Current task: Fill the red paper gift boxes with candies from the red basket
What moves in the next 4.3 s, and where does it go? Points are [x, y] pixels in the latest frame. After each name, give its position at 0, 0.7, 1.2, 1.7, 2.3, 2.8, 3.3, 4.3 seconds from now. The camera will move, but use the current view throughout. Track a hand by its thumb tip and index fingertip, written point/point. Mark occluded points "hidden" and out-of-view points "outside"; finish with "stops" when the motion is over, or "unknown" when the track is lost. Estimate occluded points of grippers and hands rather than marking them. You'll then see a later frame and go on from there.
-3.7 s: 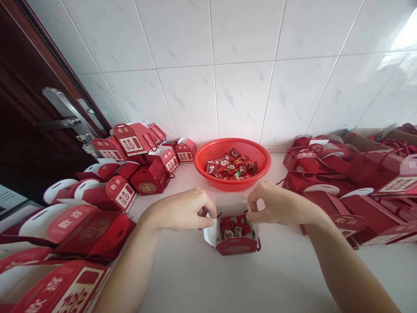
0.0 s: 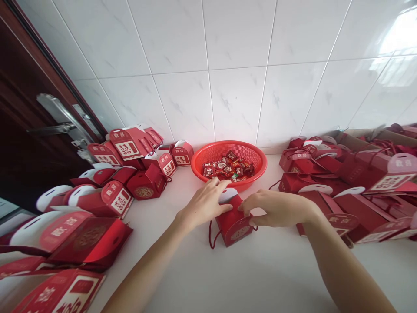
left hand: [230, 205]/[231, 185] [229, 206]/[230, 194] [230, 205]/[231, 193] [231, 211]/[230, 200] [229, 211]/[232, 194] [229, 214]/[233, 196] [228, 216]/[233, 195] [227, 216]/[233, 192]

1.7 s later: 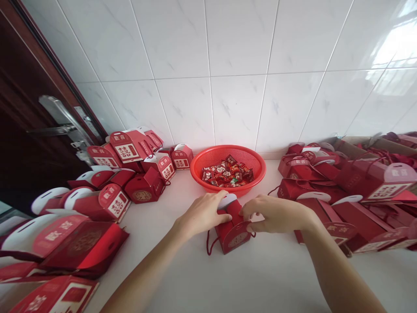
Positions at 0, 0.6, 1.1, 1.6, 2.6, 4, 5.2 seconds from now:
left hand: [229, 217]/[228, 206] [228, 218]/[231, 200] [227, 221]/[232, 202] [226, 223]/[232, 201] [225, 223]/[232, 198] [223, 225]/[224, 210] [235, 230]/[235, 224]
right hand: [249, 229]/[247, 231] [249, 230]/[247, 232] [249, 228]/[246, 230] [250, 226]/[247, 229] [249, 225]/[247, 228] [248, 223]/[247, 228] [243, 221]/[240, 228]

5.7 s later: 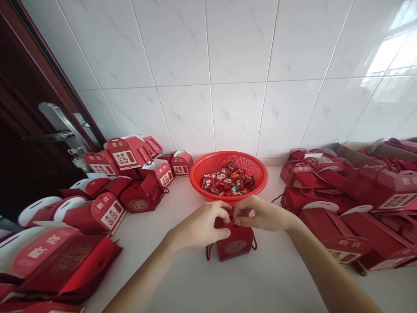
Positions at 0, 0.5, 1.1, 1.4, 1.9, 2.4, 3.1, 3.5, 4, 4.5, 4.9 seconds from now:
left hand: [227, 232]/[229, 233] [229, 231]/[228, 233] [228, 234]/[229, 236] [229, 233]/[228, 236] [229, 232]/[230, 235] [228, 234]/[229, 237] [229, 232]/[233, 229] [224, 229]/[226, 224] [225, 227]/[218, 224] [225, 228]/[225, 223] [225, 229]/[226, 226]
right hand: [237, 223]/[239, 227] [241, 228]/[236, 227] [237, 229]/[237, 228] [236, 228]/[236, 228] [238, 228]/[237, 229] [240, 229]/[236, 231] [240, 230]/[238, 225] [240, 224]/[254, 220] [236, 223]/[249, 226] [236, 227]/[253, 221] [242, 220]/[249, 219]

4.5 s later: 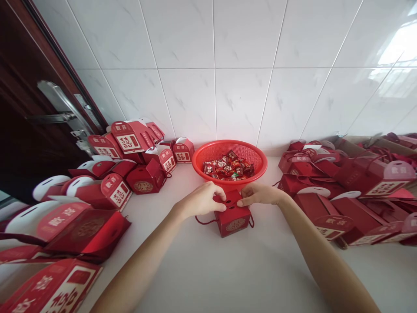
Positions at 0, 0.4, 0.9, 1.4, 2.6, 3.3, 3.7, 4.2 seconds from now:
red gift box with red cord handles: [232, 215] [232, 215] [234, 219] [229, 213] [237, 212] [244, 222] [238, 220] [239, 220]
left hand: [225, 208]/[225, 204] [225, 208]/[226, 206] [234, 203]/[235, 200] [229, 186]/[237, 178] [230, 184]/[235, 178] [241, 220]/[236, 214] [233, 220]/[232, 208] [240, 228]/[231, 209]
right hand: [235, 206]/[250, 202] [240, 200]/[246, 200] [240, 191]/[239, 190] [233, 190]/[233, 186] [238, 186]/[236, 185] [238, 198]/[238, 196] [229, 198]/[234, 198] [232, 198]/[237, 195]

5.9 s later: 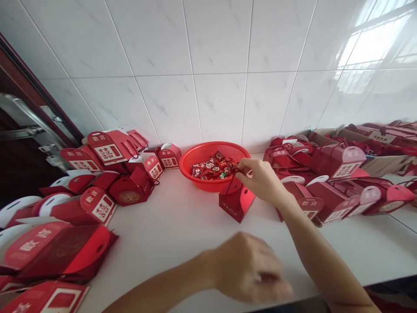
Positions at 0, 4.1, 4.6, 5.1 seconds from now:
right hand: [241, 175]/[242, 177] [274, 132]/[271, 133] [197, 264]/[193, 272] [195, 302]/[200, 300]

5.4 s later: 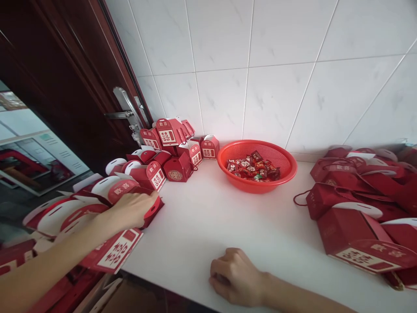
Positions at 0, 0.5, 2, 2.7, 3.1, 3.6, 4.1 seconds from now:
red gift box with gold cord handles: [146, 210] [174, 206] [242, 216] [245, 214] [242, 211] [241, 215] [244, 216]
left hand: [145, 203]/[148, 203] [163, 190]/[180, 179] [230, 196]/[242, 204] [250, 206]/[247, 202] [227, 198]/[242, 190] [217, 214]/[238, 193] [220, 220]/[236, 195]
right hand: [213, 282]/[218, 284] [216, 258]/[218, 263] [245, 223]/[247, 230] [250, 212]/[258, 209] [257, 218]/[260, 207] [259, 219]/[259, 204] [261, 221]/[259, 202]

